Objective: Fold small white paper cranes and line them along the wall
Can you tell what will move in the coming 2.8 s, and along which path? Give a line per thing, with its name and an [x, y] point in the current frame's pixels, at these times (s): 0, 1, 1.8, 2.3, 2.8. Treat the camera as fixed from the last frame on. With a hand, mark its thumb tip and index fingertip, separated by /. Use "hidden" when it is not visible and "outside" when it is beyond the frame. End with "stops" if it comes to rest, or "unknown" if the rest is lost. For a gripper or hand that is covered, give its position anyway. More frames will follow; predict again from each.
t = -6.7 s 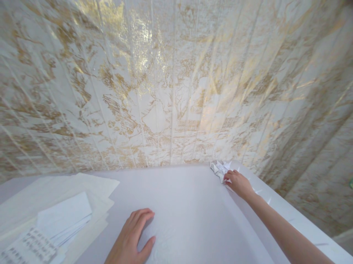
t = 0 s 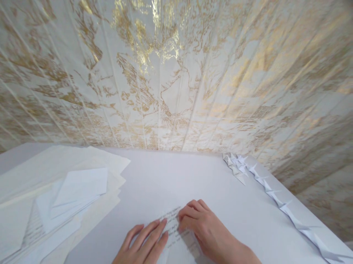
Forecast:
paper square with writing on one side: [176, 235] [170, 233] [172, 226] [171, 226] [173, 223]
right hand: [191, 228]/[181, 236] [178, 249]/[184, 251] [184, 217]/[183, 223] [182, 213]/[182, 218] [180, 212]/[181, 218]

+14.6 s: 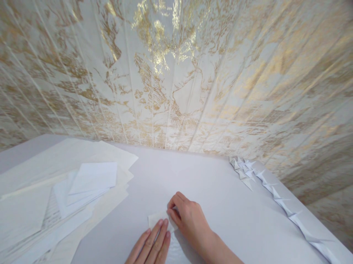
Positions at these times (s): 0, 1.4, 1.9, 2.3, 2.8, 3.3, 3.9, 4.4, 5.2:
paper square with writing on one side: [161, 222] [165, 222] [166, 223] [168, 222] [172, 210] [172, 203] [167, 207] stops
right hand: [174, 210]/[170, 212] [188, 227]/[171, 205] [182, 234]/[175, 207] [178, 225]/[179, 224] [185, 200]/[182, 199] [183, 201]/[180, 198] [179, 207]/[175, 211] [182, 206]/[180, 208] [178, 213]/[177, 216]

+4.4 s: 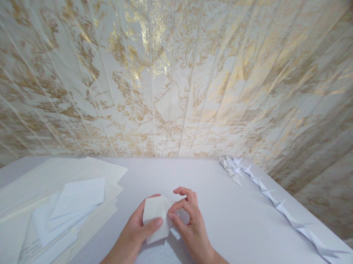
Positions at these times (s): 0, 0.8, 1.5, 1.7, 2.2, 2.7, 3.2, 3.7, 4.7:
paper square with writing on one side: [159, 218] [157, 218] [156, 226] [155, 230] [155, 221] [154, 233] [162, 219] [163, 222] [163, 219]
left hand: [163, 216]/[161, 198] [161, 211]/[160, 195] [158, 212]/[161, 198] [159, 212]/[162, 194] [155, 209]/[158, 193] [161, 218]/[167, 202] [162, 219]/[162, 223] [161, 218]/[162, 224] [163, 218]/[156, 232]
right hand: [171, 213]/[169, 215] [167, 221]/[166, 224] [165, 221]/[166, 222] [165, 224]/[165, 224] [167, 220]/[164, 221] [164, 225]/[164, 232] [167, 218]/[168, 226] [168, 218]/[168, 215] [163, 231]/[161, 224]

